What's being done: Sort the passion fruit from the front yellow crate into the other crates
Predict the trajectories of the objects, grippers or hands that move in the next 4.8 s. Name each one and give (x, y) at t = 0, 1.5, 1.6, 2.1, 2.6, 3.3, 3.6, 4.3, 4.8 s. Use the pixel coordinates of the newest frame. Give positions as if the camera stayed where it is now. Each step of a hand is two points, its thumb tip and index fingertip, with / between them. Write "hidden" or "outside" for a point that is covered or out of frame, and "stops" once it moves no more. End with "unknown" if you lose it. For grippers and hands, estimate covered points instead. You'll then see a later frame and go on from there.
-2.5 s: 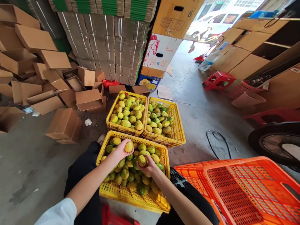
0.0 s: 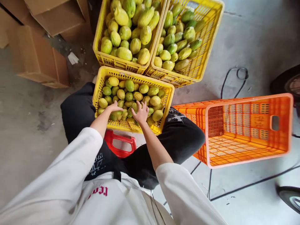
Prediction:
large glossy green passion fruit: hidden hidden hidden hidden hidden hidden hidden (144, 71) (140, 64)
smaller green-yellow passion fruit: hidden hidden hidden hidden hidden hidden hidden (164, 78) (169, 69)
left hand: (125, 110)/(118, 102) (117, 121)/(118, 114) (116, 122)/(118, 115) (114, 121)/(118, 113) (115, 121)/(117, 113) (124, 119)/(122, 112) unknown
right hand: (132, 109)/(137, 102) (134, 102)/(135, 94) (134, 102)/(135, 94) (134, 100)/(134, 93) (136, 99)/(136, 92) (147, 108)/(147, 104) (143, 104)/(148, 100) (164, 63)/(163, 69) (178, 53)/(168, 57)

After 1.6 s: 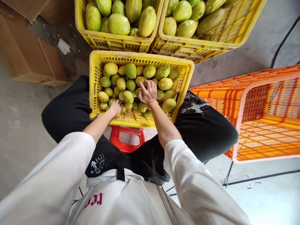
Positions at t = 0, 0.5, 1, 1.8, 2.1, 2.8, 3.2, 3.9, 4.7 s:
large glossy green passion fruit: hidden hidden hidden hidden hidden (141, 52) (132, 43) (128, 48) (122, 33)
smaller green-yellow passion fruit: hidden hidden hidden hidden hidden (175, 57) (182, 41) (181, 56) (183, 41)
left hand: (121, 116)/(123, 107) (118, 115)/(122, 106) (119, 115)/(121, 106) (128, 113)/(126, 105) unknown
right hand: (138, 92)/(139, 82) (138, 90)/(138, 80) (140, 88)/(141, 79) (155, 97)/(155, 93) (149, 94)/(155, 88) (174, 30)/(172, 42) outside/(180, 17) (186, 11)/(176, 33) (189, 8)/(185, 10)

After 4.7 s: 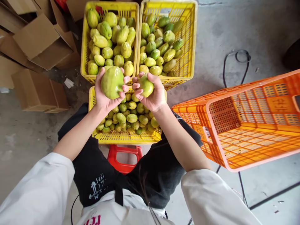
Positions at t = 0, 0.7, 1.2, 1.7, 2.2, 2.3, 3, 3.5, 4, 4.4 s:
large glossy green passion fruit: (112, 83) (115, 84) (117, 84) (116, 84) (114, 77) (115, 77) (117, 80) (113, 80) (117, 79) (112, 78)
smaller green-yellow passion fruit: (146, 86) (139, 87) (136, 90) (135, 89) (137, 86) (137, 83) (143, 84) (149, 79) (145, 80) (147, 82)
left hand: (104, 66)/(121, 72) (108, 65)/(123, 73) (110, 64)/(126, 75) (108, 64)/(124, 76) (103, 61)/(120, 65) (103, 60)/(119, 60) (108, 60)/(125, 68) (103, 59)/(120, 65) (108, 65)/(123, 68) (104, 60)/(118, 64)
right hand: (144, 73)/(142, 74) (130, 88)/(134, 79) (127, 90)/(132, 82) (125, 95)/(131, 82) (142, 81)/(136, 74) (142, 76)/(137, 72) (147, 73)/(139, 76) (155, 70)/(143, 70) (153, 69)/(141, 70) (149, 71)/(145, 69)

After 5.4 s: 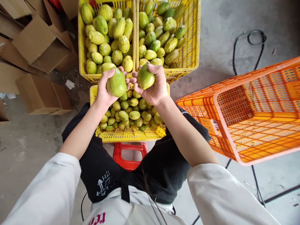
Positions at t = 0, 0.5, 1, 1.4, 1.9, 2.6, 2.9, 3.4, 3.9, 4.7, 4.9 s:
large glossy green passion fruit: (116, 83) (116, 80) (113, 80) (118, 84) (115, 76) (121, 82) (114, 71) (117, 80) (117, 75) (115, 82) (114, 83)
smaller green-yellow passion fruit: (146, 76) (140, 78) (149, 79) (144, 85) (153, 73) (146, 81) (151, 71) (143, 82) (143, 75) (139, 81) (137, 82)
left hand: (109, 69)/(119, 68) (108, 64)/(118, 68) (108, 65)/(119, 67) (112, 67)/(126, 69) (106, 62)/(122, 61) (111, 67)/(126, 70) (103, 61)/(117, 58) (114, 67)/(124, 70) (107, 63)/(122, 66) (112, 67)/(120, 73) (110, 67)/(119, 73)
right hand: (144, 64)/(141, 67) (144, 66)/(138, 68) (151, 63)/(148, 63) (143, 65)/(140, 73) (157, 57)/(151, 64) (150, 62)/(143, 71) (155, 56)/(143, 60) (139, 67)/(138, 73) (151, 62)/(139, 65) (137, 72)/(140, 69) (134, 75)/(137, 71)

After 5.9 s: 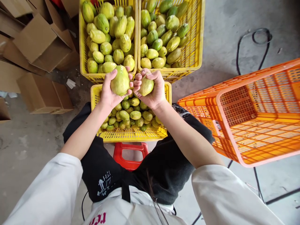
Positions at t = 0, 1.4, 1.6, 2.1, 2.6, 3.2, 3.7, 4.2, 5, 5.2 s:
large glossy green passion fruit: (120, 80) (120, 84) (120, 84) (120, 73) (120, 86) (120, 85) (118, 83) (122, 84) (116, 81) (119, 79)
smaller green-yellow passion fruit: (146, 84) (148, 80) (147, 80) (154, 65) (148, 80) (147, 80) (146, 77) (148, 82) (154, 78) (150, 82)
left hand: (116, 64)/(126, 70) (114, 64)/(127, 73) (116, 65)/(128, 74) (104, 58)/(123, 61) (116, 72)/(127, 75) (115, 68)/(126, 74) (112, 67)/(124, 72) (110, 67)/(127, 71) (106, 64)/(118, 66) (109, 71)/(119, 68)
right hand: (144, 70)/(146, 73) (145, 64)/(143, 69) (145, 67)/(143, 71) (167, 48)/(149, 48) (147, 68)/(146, 69) (147, 60)/(143, 69) (155, 64)/(144, 65) (148, 67)/(145, 69) (156, 64)/(152, 67) (148, 70)/(149, 70)

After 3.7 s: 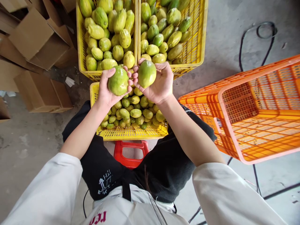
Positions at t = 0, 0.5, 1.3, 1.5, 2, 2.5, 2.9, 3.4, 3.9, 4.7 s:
large glossy green passion fruit: (118, 81) (122, 81) (116, 78) (119, 76) (112, 73) (128, 72) (116, 73) (124, 72) (121, 79) (127, 77)
smaller green-yellow passion fruit: (147, 74) (149, 79) (155, 75) (150, 79) (143, 63) (154, 72) (150, 66) (153, 72) (157, 71) (154, 66)
left hand: (112, 64)/(124, 69) (109, 63)/(127, 67) (105, 60)/(118, 62) (108, 68)/(119, 65) (103, 61)/(117, 60) (117, 65)/(129, 60) (108, 56)/(120, 59) (104, 52)/(128, 59) (114, 62)/(130, 64) (87, 50)/(128, 57)
right hand: (156, 59)/(144, 61) (148, 63)/(146, 65) (157, 59)/(153, 63) (149, 66)/(150, 66) (146, 51)/(141, 56) (154, 58)/(151, 58) (156, 49)/(146, 56) (153, 51)/(148, 59) (167, 59)/(161, 56) (164, 47)/(152, 53)

